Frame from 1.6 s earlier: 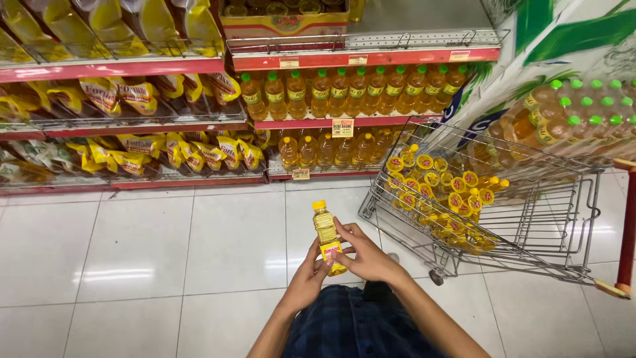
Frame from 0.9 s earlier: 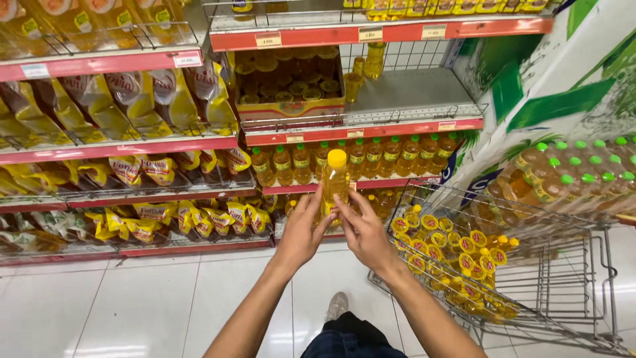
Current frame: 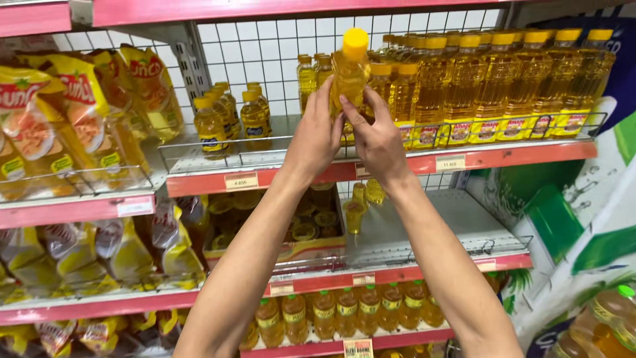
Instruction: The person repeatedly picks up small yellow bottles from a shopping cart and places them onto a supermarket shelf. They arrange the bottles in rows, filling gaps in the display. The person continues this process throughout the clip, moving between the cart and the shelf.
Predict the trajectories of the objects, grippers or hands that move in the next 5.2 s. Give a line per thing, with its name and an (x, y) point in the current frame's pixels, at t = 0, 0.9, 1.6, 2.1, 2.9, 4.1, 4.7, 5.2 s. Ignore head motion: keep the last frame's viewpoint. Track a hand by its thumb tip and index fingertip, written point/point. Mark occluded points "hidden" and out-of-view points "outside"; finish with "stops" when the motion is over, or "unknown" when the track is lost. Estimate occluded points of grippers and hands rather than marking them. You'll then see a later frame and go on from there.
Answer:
small yellow-capped oil bottle: (350, 82) (354, 103) (348, 104) (346, 108) (346, 112) (345, 117) (345, 117) hidden
left hand: (342, 115)/(332, 74) (346, 128)/(340, 105) (343, 123)/(333, 110) (350, 132)/(333, 119) (330, 131)/(334, 114) (329, 141)/(342, 144) outside/(365, 352) outside
right hand: (356, 117)/(337, 94) (364, 138)/(349, 123) (356, 150)/(351, 131) (351, 149)/(348, 140) (340, 151)/(341, 152) (332, 154)/(341, 159) (356, 354)/(343, 348) outside

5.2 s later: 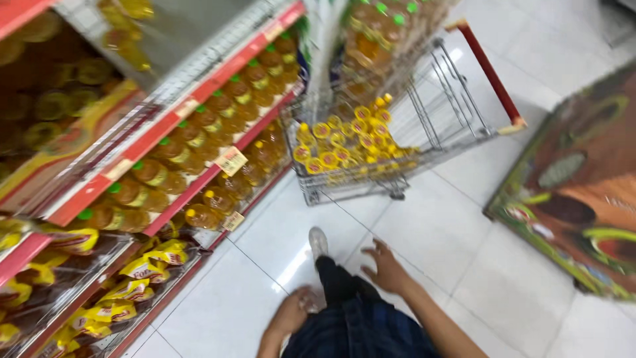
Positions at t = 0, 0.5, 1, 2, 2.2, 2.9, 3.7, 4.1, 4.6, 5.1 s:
small yellow-capped oil bottle: hidden (377, 107) (377, 107) (375, 116) (380, 111) (369, 146) (336, 259) (323, 275) (323, 273) (315, 262)
left hand: (312, 300)/(312, 287) (320, 219)/(319, 210) (373, 120)/(371, 122) (375, 117)/(374, 103) (378, 112)/(377, 98) (348, 164)/(334, 150) (349, 265)/(349, 259) (347, 294)/(330, 277) (343, 294)/(317, 281) (326, 281)/(305, 271)
right hand: (361, 268)/(362, 250) (403, 191)/(402, 179) (403, 110)/(404, 107) (375, 113)/(374, 107) (382, 106)/(382, 101) (388, 136)/(383, 130) (346, 249)/(318, 226) (337, 283)/(313, 253) (341, 285)/(315, 254) (337, 275)/(311, 247)

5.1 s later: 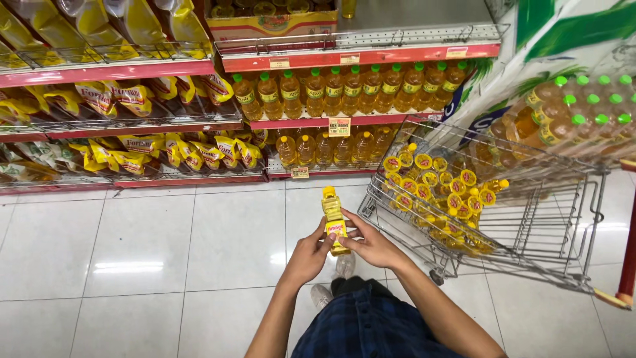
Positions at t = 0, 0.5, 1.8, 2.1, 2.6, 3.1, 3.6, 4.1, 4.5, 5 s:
small yellow-capped oil bottle: (335, 220) (338, 170) outside outside outside outside outside outside hidden hidden
left hand: (331, 236)/(323, 220) (342, 189)/(329, 171) outside outside outside outside outside outside (377, 100)/(398, 80) (372, 298)/(383, 304)
right hand: (341, 242)/(341, 209) (348, 192)/(345, 168) outside outside outside outside outside outside (395, 109)/(398, 85) (381, 298)/(389, 292)

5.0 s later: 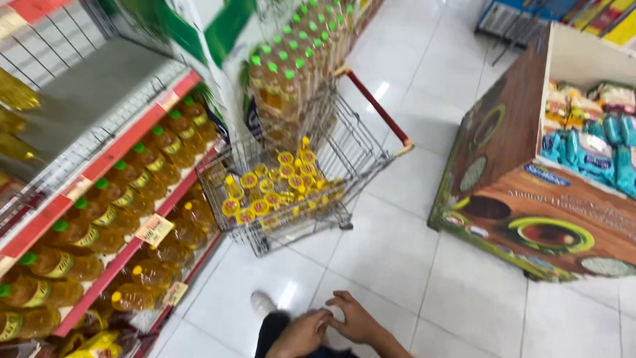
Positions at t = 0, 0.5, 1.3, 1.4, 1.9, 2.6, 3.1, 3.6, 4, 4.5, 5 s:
small yellow-capped oil bottle: (304, 148) (304, 148) (304, 148) (304, 148) (304, 151) (303, 156) (305, 146) (288, 176) (236, 230) (189, 309) outside
left hand: (322, 325)/(331, 317) (320, 273)/(327, 272) (297, 179)/(298, 173) (296, 166)/(296, 161) (299, 159)/(302, 143) (301, 160)/(301, 156) (308, 147)/(303, 144) (289, 166)/(283, 153) (243, 245)/(225, 233) (177, 345)/(181, 323) outside
right hand: (325, 318)/(326, 304) (325, 274)/(323, 263) (324, 164)/(322, 157) (318, 152)/(318, 145) (308, 158)/(307, 142) (307, 169)/(304, 158) (304, 154)/(305, 139) (294, 185)/(287, 165) (249, 258)/(238, 230) (220, 311)/(198, 317) (184, 352)/(168, 356)

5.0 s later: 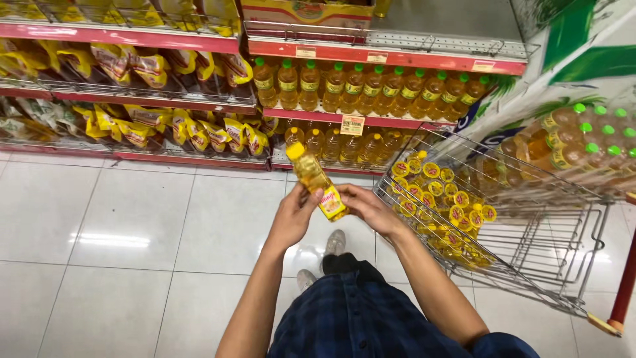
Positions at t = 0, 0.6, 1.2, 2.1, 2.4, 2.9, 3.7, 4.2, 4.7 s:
small yellow-capped oil bottle: (317, 182) (370, 89) outside outside outside outside outside hidden hidden
left hand: (322, 192)/(322, 180) (368, 109)/(351, 68) outside outside outside outside (342, 224)/(352, 199) (370, 246)/(378, 230) (405, 241)/(409, 232)
right hand: (342, 199)/(328, 189) (378, 115)/(389, 81) outside outside outside outside (343, 217)/(338, 206) (366, 242)/(369, 238) (421, 235)/(420, 231)

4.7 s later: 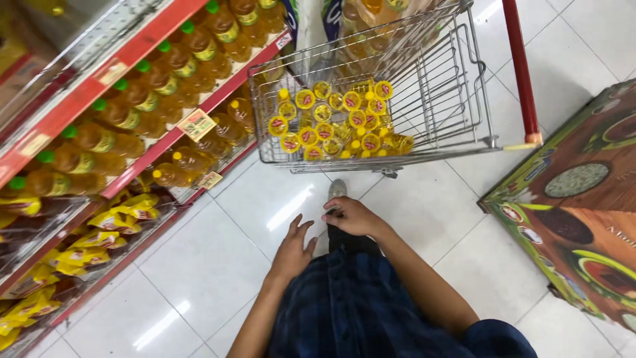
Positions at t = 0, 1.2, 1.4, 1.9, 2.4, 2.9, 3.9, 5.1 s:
small yellow-capped oil bottle: hidden hidden hidden hidden hidden hidden (388, 137) (236, 288)
left hand: (315, 239)/(314, 222) (298, 162)/(296, 169) (300, 171)/(299, 176) (328, 179)/(318, 180) (371, 154)/(379, 137) (374, 150)/(378, 142) (341, 169)/(338, 153) (240, 317)/(241, 286)
right hand: (325, 219)/(324, 209) (356, 160)/(356, 159) (359, 166)/(359, 165) (371, 174)/(370, 170) (386, 139)/(390, 135) (378, 143)/(387, 140) (384, 146)/(398, 141) (237, 318)/(235, 255)

